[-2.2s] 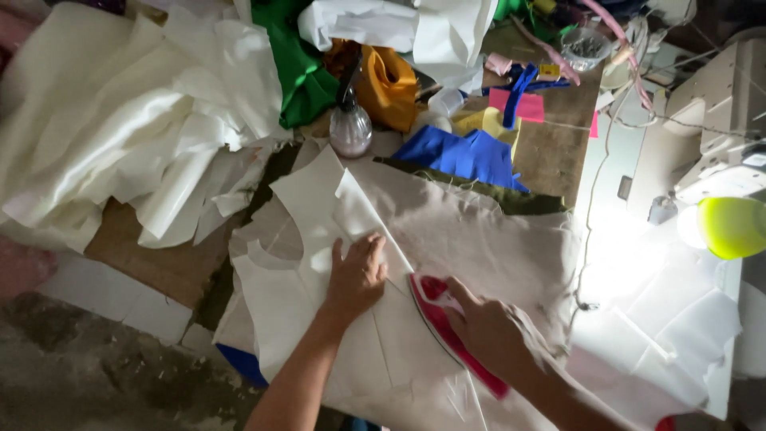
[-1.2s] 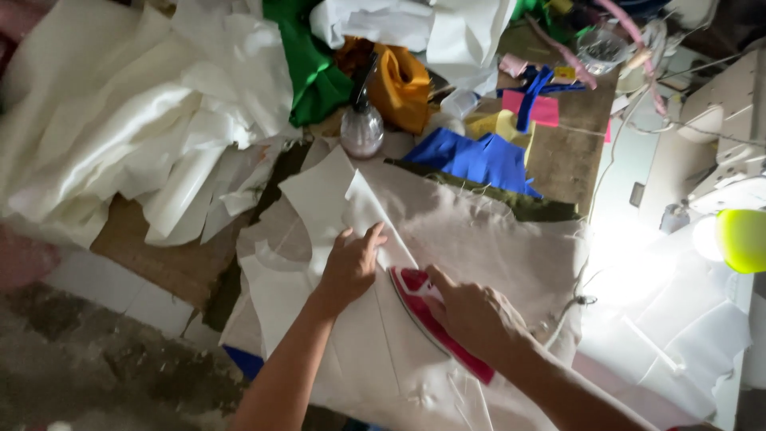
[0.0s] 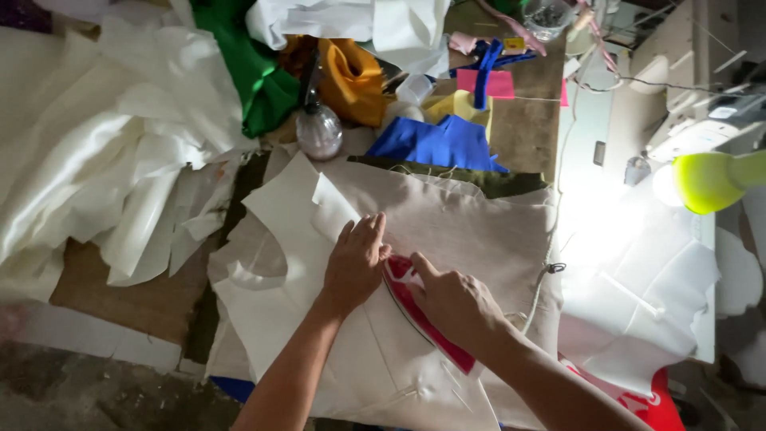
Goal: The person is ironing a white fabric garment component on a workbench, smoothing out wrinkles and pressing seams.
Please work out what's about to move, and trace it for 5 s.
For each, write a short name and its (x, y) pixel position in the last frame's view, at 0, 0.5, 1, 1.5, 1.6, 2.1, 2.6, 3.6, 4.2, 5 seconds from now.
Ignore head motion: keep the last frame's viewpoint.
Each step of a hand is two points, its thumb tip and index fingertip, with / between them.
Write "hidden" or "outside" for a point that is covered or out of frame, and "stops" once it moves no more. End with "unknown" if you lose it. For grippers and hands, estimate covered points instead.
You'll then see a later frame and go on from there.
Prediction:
pink and white iron: (429, 310) (446, 315) (420, 288) (403, 291) (397, 284) (393, 283) (417, 296) (463, 328) (455, 327) (504, 397)
white fabric garment panel: (340, 323) (343, 313) (340, 306) (338, 304) (336, 301) (335, 306) (336, 302) (350, 308) (352, 315) (354, 322)
left hand: (384, 249)/(379, 215) (390, 246)/(382, 216) (363, 207)/(360, 202) (334, 219)/(314, 222) (334, 223)/(320, 229) (328, 220)/(319, 227) (328, 219)/(317, 230) (398, 278)/(369, 236) (378, 273)/(369, 238) (397, 280)/(366, 235)
right hand: (410, 287)/(413, 260) (434, 291)/(437, 269) (408, 262)/(411, 238) (393, 265)/(392, 242) (387, 264)/(387, 241) (384, 264)/(385, 242) (407, 275)/(405, 257) (449, 312)/(453, 284) (440, 307)/(441, 281) (501, 406)/(496, 356)

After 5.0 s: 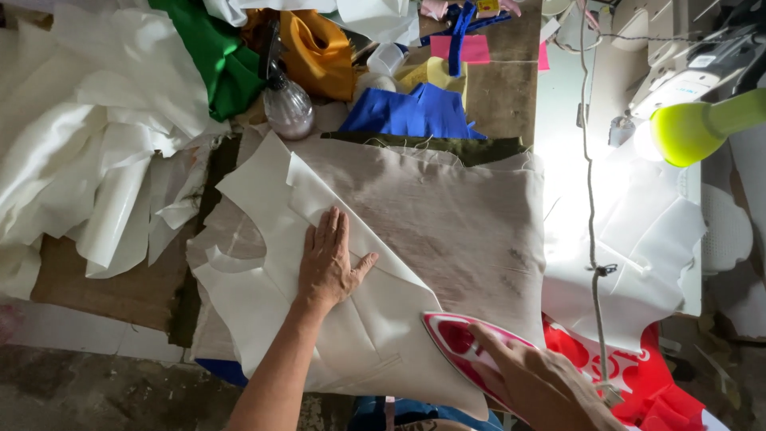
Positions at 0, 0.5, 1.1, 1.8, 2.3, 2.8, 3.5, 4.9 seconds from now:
pink and white iron: (481, 359) (452, 328) (453, 341) (456, 302) (421, 279) (495, 230) stops
white fabric garment panel: (335, 299) (334, 292) (332, 301) (330, 299) (327, 297) (335, 294) (308, 311) (277, 247)
left hand: (376, 255)/(342, 212) (375, 254)/(341, 211) (363, 253)/(336, 210) (364, 272)/(349, 247) (291, 368)/(241, 375) (307, 384)/(291, 414) (252, 401)/(273, 420) (337, 300)/(334, 307)
right hand: (480, 369)/(474, 321) (428, 338)/(431, 297) (428, 343)/(427, 300) (442, 278)/(434, 254) (404, 258)/(400, 239) (401, 199)/(389, 194) (291, 192)/(292, 183) (496, 209)/(500, 187)

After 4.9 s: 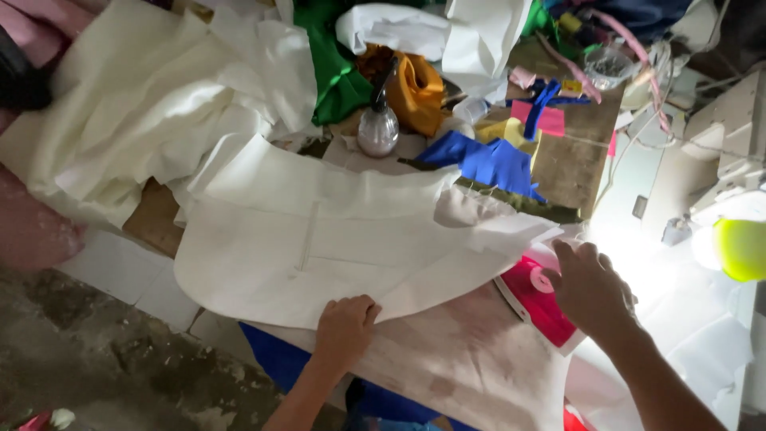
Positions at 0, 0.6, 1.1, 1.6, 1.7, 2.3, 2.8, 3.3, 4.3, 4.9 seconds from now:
pink and white iron: (545, 299) (545, 299) (545, 299) (545, 299) (545, 299) (545, 299) (545, 299) (545, 299) (456, 350) (445, 330)
white fabric garment panel: (341, 245) (340, 236) (337, 292) (252, 281) (303, 304) (359, 310) (359, 301) stops
left hand: (378, 309)/(373, 316) (398, 287)/(417, 279) (405, 200)/(408, 204) (275, 124)/(265, 127) (313, 164)/(303, 173) (408, 302)/(423, 303) (415, 315)/(424, 276) (436, 317)/(421, 264) (401, 275)/(410, 248) (388, 203)/(378, 203)
right hand: (551, 268)/(558, 249) (460, 267)/(460, 289) (364, 305)/(405, 274) outside outside (450, 371)/(450, 355) (403, 369)/(439, 331) (513, 296)/(545, 259) (443, 322)/(453, 293) (440, 309)/(441, 285)

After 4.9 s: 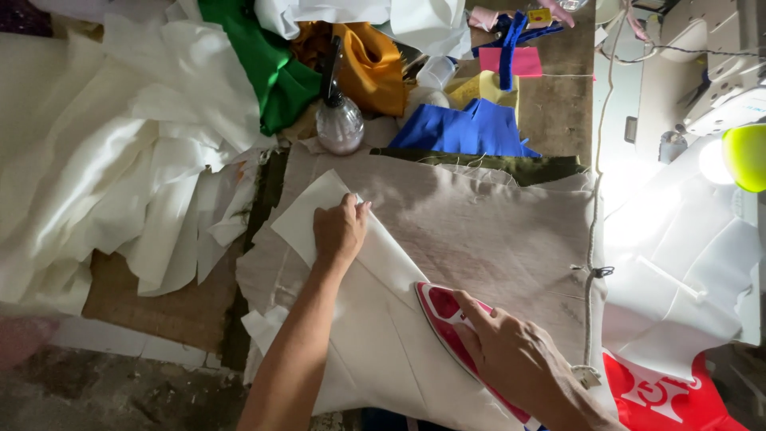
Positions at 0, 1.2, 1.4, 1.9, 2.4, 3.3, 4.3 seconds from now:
pink and white iron: (470, 345) (474, 346) (489, 358) (424, 287) (421, 282) (399, 279) (437, 319)
left hand: (368, 203)/(357, 205) (368, 204)/(357, 210) (368, 203)/(357, 210) (369, 207)/(358, 209) (369, 207)/(354, 207) (370, 204)/(358, 208) (395, 241)/(390, 217)
right hand: (460, 324)/(453, 293) (463, 329)/(466, 296) (474, 338)/(476, 301) (407, 262)/(412, 239) (401, 249)/(407, 225) (379, 253)/(380, 232) (417, 297)/(416, 262)

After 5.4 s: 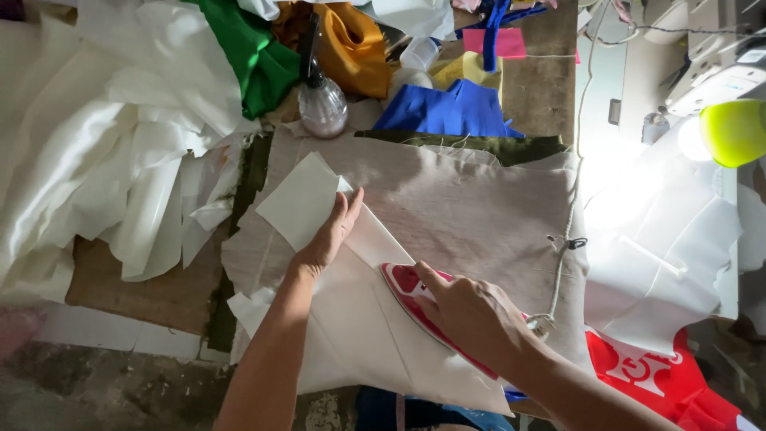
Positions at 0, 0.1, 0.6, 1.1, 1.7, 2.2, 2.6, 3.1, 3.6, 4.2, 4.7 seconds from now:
pink and white iron: (439, 315) (432, 307) (477, 345) (433, 301) (403, 259) (398, 264) (395, 259) (385, 268) (476, 340) (463, 319) (491, 269)
left hand: (338, 196)/(364, 191) (333, 192)/(360, 187) (397, 234)/(370, 195) (356, 209)/(358, 190) (297, 214)/(319, 188) (204, 348)/(239, 291) (206, 390)/(236, 332) (301, 302)/(304, 262) (391, 257)/(367, 218) (379, 251)/(369, 218) (361, 233)/(364, 221)
right hand: (416, 298)/(420, 265) (409, 290)/(406, 257) (460, 325)/(462, 292) (412, 277)/(414, 250) (375, 229)/(381, 210) (361, 236)/(366, 216) (360, 235)/(363, 217) (354, 243)/(359, 222) (456, 324)/(462, 288) (451, 304)/(457, 281) (478, 242)/(482, 219)

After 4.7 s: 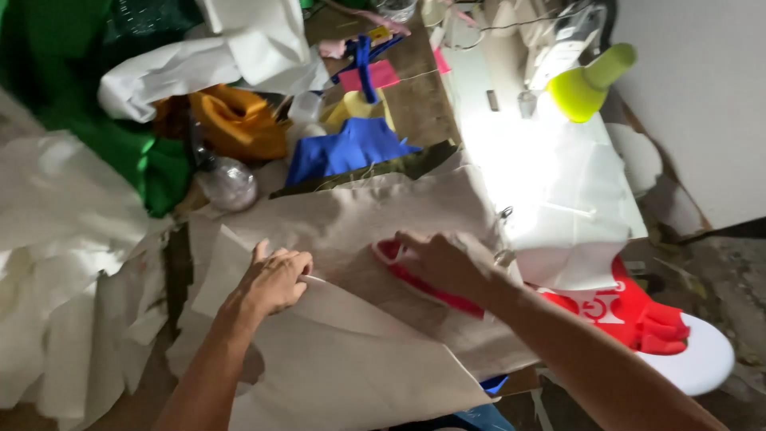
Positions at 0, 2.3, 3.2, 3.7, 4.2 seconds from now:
pink and white iron: (431, 278) (404, 269) (404, 269) hidden hidden
white fabric garment panel: (317, 353) (732, 195) (561, 190) (551, 189) (578, 143)
left hand: (303, 290)/(302, 278) (554, 225)/(555, 221) (478, 271)/(467, 273) (590, 263)/(582, 258) (729, 134)/(714, 121)
right hand: (403, 263)/(400, 240) outside (644, 108)/(646, 116) (634, 135)/(634, 144) (633, 107)/(633, 109)

